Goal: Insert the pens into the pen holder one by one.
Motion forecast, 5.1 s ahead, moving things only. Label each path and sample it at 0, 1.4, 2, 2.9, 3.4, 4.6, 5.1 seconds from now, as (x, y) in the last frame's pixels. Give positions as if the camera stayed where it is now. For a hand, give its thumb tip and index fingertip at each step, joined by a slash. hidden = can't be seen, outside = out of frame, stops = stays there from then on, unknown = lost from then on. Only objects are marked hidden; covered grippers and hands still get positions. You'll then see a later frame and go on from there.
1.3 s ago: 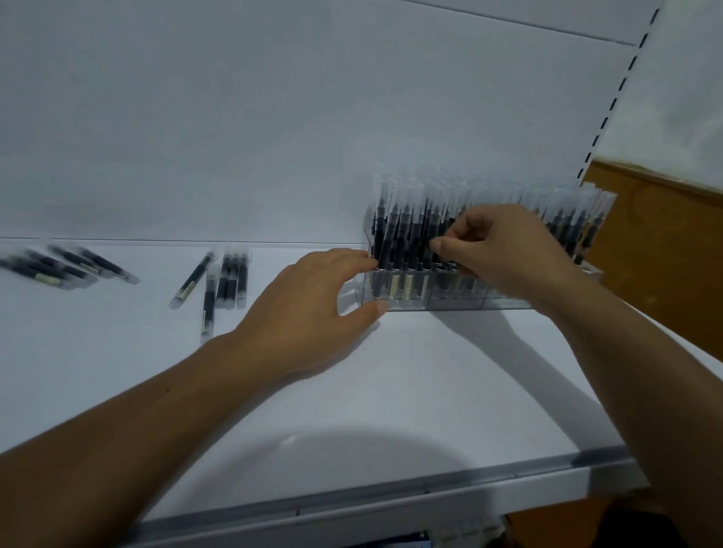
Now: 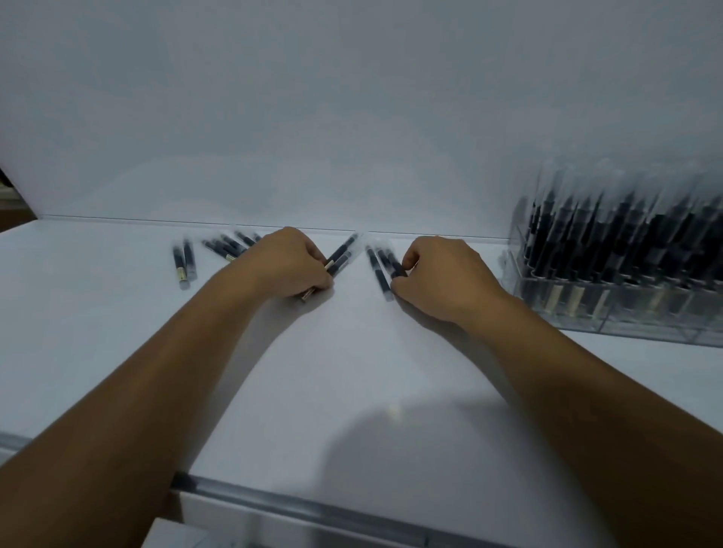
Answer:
black pen with clear cap: (396, 266) outside (709, 246) hidden hidden hidden hidden
black pen with clear cap: (339, 252) (720, 196) (700, 206) (682, 202) outside (689, 203) (703, 189)
black pen with clear cap: (330, 273) (718, 287) (688, 294) outside outside outside outside
left hand: (328, 281)/(329, 280) (651, 300)/(639, 255) (636, 301)/(633, 258) (605, 280)/(605, 257) (629, 295)/(631, 270) (617, 277)/(623, 259) (619, 274)/(628, 258)
right hand: (396, 279)/(404, 272) (712, 199)/outside (698, 234)/(680, 244) (588, 336)/(581, 329) (607, 305)/(635, 339) outside outside

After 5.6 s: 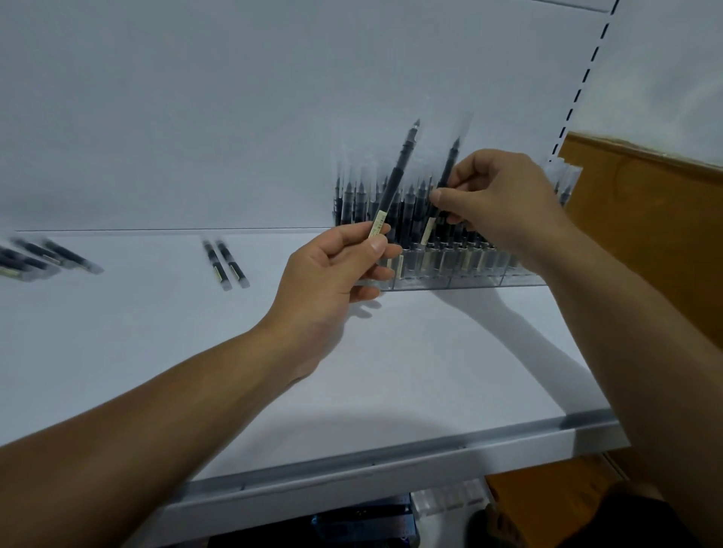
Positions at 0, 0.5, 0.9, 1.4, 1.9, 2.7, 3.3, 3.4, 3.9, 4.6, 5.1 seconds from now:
black pen with clear cap: (398, 172) (408, 178) (431, 196) (491, 162) (439, 221) hidden hidden hidden hidden hidden hidden
black pen with clear cap: (445, 181) (432, 221) hidden hidden hidden hidden hidden hidden hidden hidden hidden
black pen with clear cap: (232, 262) (232, 262) (232, 262) (232, 262) (232, 262) (232, 262) (195, 247) (203, 248) (243, 268) (234, 259) (226, 200)
black pen with clear cap: hidden hidden hidden hidden hidden hidden hidden hidden hidden (155, 281) (166, 170)
black pen with clear cap: hidden hidden hidden hidden hidden hidden hidden hidden hidden (135, 279) (158, 200)
black pen with clear cap: hidden hidden hidden hidden hidden hidden (109, 257) (153, 268) (221, 285) stops
left hand: (380, 240)/(388, 227) (387, 244)/(394, 230) (396, 253)/(403, 235) (411, 309)/(412, 249) (406, 308)/(405, 250) (150, 247)/(145, 230) (121, 246)/(110, 249) (164, 259)/(159, 247) (210, 243)/(203, 213) (176, 269)/(155, 275) (180, 188)/(187, 204)
right hand: (429, 191)/(444, 189) (416, 234)/(431, 235) (432, 226)/(424, 217) (482, 165)/(480, 173) (430, 219)/(441, 233) (208, 287)/(214, 270) (205, 260)/(212, 280) (213, 257)/(209, 272) (225, 260)/(237, 258) (222, 258)/(244, 276) (212, 187)/(224, 191)

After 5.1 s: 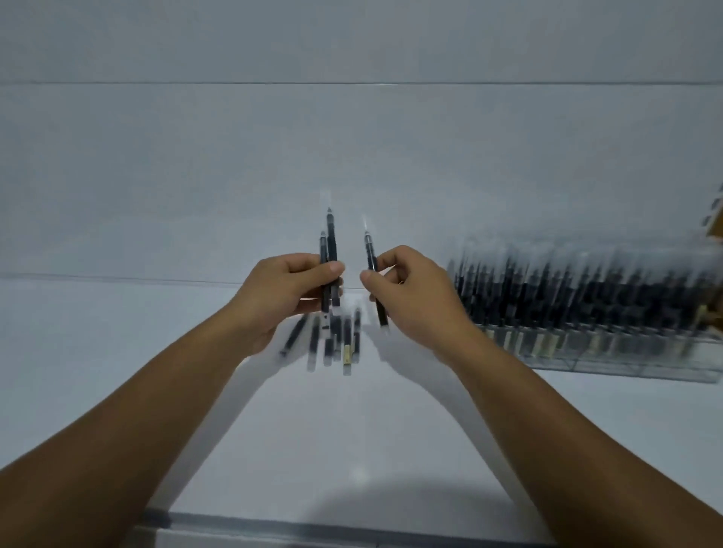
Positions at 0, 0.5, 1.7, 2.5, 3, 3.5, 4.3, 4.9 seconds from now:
black pen with clear cap: (375, 277) (635, 262) hidden hidden hidden hidden hidden hidden
black pen with clear cap: (332, 251) (551, 260) (613, 292) (607, 307) hidden hidden hidden hidden
black pen with clear cap: (324, 273) (538, 290) (563, 342) (561, 340) (570, 345) (669, 275) (639, 317) hidden
left hand: (342, 265)/(342, 276) (562, 282)/(559, 282) (586, 343)/(589, 334) (581, 345)/(587, 336) (585, 351)/(595, 337) (577, 388)/(567, 331) (569, 360)/(570, 339) (318, 309)/(311, 308)
right hand: (365, 265)/(371, 267) (625, 259)/(617, 258) (601, 302)/(596, 311) (598, 305)/(605, 312) (574, 329)/(572, 326) (675, 242)/(696, 251) (623, 322)/(637, 336) (380, 318)/(396, 329)

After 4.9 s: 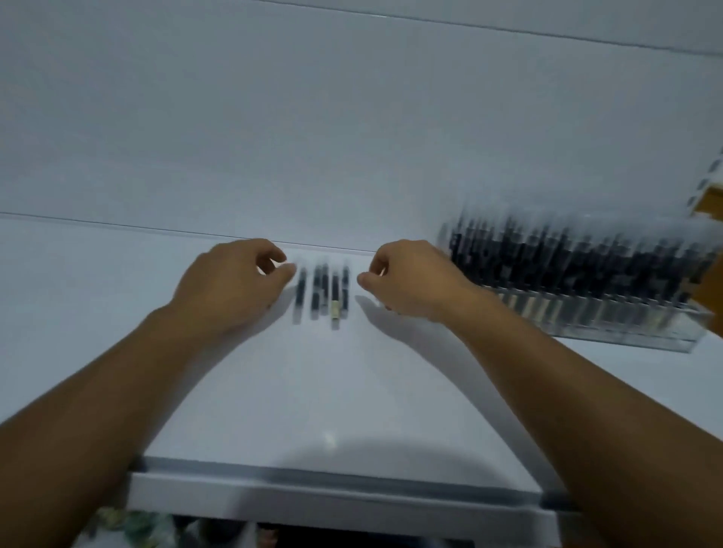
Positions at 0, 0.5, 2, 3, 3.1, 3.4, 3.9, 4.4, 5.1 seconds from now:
black pen with clear cap: (345, 288) (338, 283) (683, 257) (630, 275) (629, 274) (626, 262) (625, 284) hidden hidden
black pen with clear cap: (290, 286) (288, 284) (604, 283) (621, 289) (621, 290) (623, 290) (625, 294) stops
black pen with clear cap: (300, 294) (296, 291) (599, 283) (621, 292) (621, 292) (620, 291) (622, 295) (630, 292) (638, 266)
left hand: (295, 261)/(288, 261) (304, 284)/(277, 293) (595, 291)/(588, 297) (614, 308)/(618, 307) (613, 308)/(616, 309) (612, 307)/(618, 308) (612, 311)/(619, 311) stops
right hand: (361, 274)/(376, 287) (334, 283)/(358, 299) (666, 276)/(666, 274) (604, 273)/(614, 278) (607, 273)/(615, 281) (606, 272)/(618, 282) (606, 291)/(611, 296) (632, 279)/(635, 280) (629, 255)/(637, 261)

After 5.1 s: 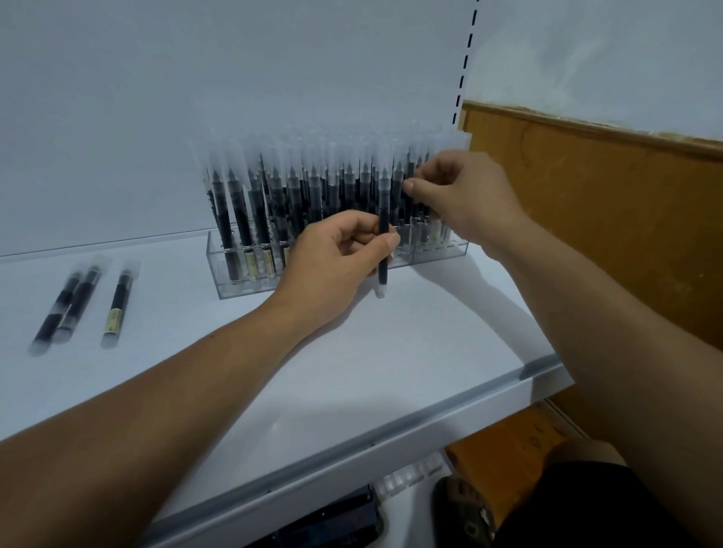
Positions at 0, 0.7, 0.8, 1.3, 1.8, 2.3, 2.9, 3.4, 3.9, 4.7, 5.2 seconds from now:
black pen with clear cap: (384, 221) (386, 222) (388, 225) (452, 151) (422, 199) hidden hidden hidden hidden hidden hidden
black pen with clear cap: (56, 311) (56, 311) (56, 311) (56, 311) (56, 311) (56, 311) (56, 311) (44, 299) outside (427, 199) (415, 195)
black pen with clear cap: (79, 302) (79, 302) (79, 302) (79, 302) (79, 302) (79, 302) (79, 302) (65, 292) outside (439, 189) (429, 187)
black pen with clear cap: (119, 305) (119, 305) (119, 305) (119, 305) (119, 305) (119, 305) (119, 305) (111, 299) (131, 287) (488, 161) (453, 150)
left hand: (392, 238)/(396, 232) (396, 238)/(399, 230) (396, 242)/(401, 235) (403, 265)/(403, 215) (401, 270)/(398, 225) (384, 266)/(387, 248) (31, 276)/(30, 273) (66, 307)/(35, 324) outside (430, 221)/(424, 214) (421, 221)/(421, 214)
right hand: (401, 177)/(410, 182) (404, 181)/(405, 199) (387, 208)/(389, 216) (442, 134)/(443, 145) (409, 191)/(426, 204) (409, 205)/(411, 208) (97, 281)/(134, 293) (118, 299)/(134, 315) (127, 278)/(158, 295) (477, 175)/(482, 180) (440, 155)/(452, 154)

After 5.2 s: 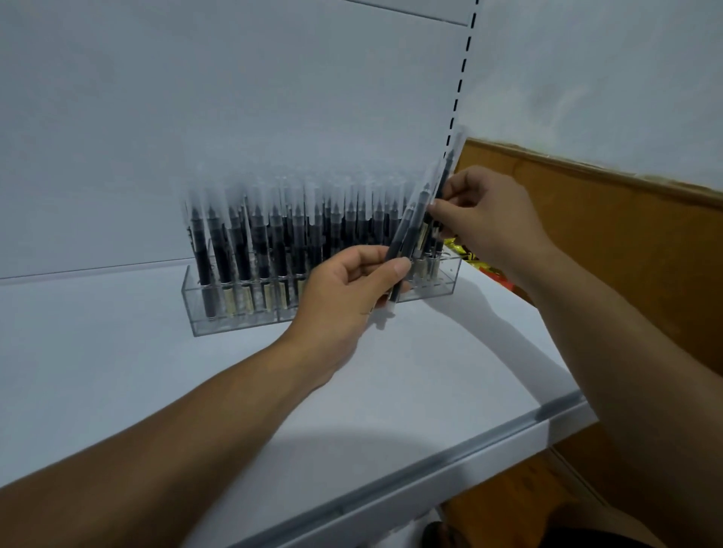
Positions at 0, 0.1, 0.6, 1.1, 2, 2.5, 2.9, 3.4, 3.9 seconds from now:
black pen with clear cap: (399, 240) (399, 240) (400, 240) (401, 241) (388, 239) (395, 241) (412, 245) (484, 195) (448, 232)
black pen with clear cap: (413, 230) (413, 231) (415, 233) (416, 234) (472, 183) (437, 234) hidden hidden hidden
black pen with clear cap: (438, 194) (439, 198) (431, 236) (431, 242) hidden hidden hidden hidden hidden
left hand: (404, 265)/(405, 257) (404, 266)/(403, 256) (405, 266)/(405, 257) (406, 266)/(403, 258) (388, 260)/(396, 250) (395, 262)/(401, 251) (403, 268)/(412, 256) (406, 293)/(411, 251) (411, 301)/(411, 253)
right hand: (426, 198)/(438, 198) (428, 200)/(440, 200) (417, 234)/(428, 236) (416, 247)/(431, 248) (465, 188)/(463, 192) (424, 241)/(439, 253) (410, 244)/(408, 256) (484, 184)/(479, 193) (442, 223)/(448, 232)

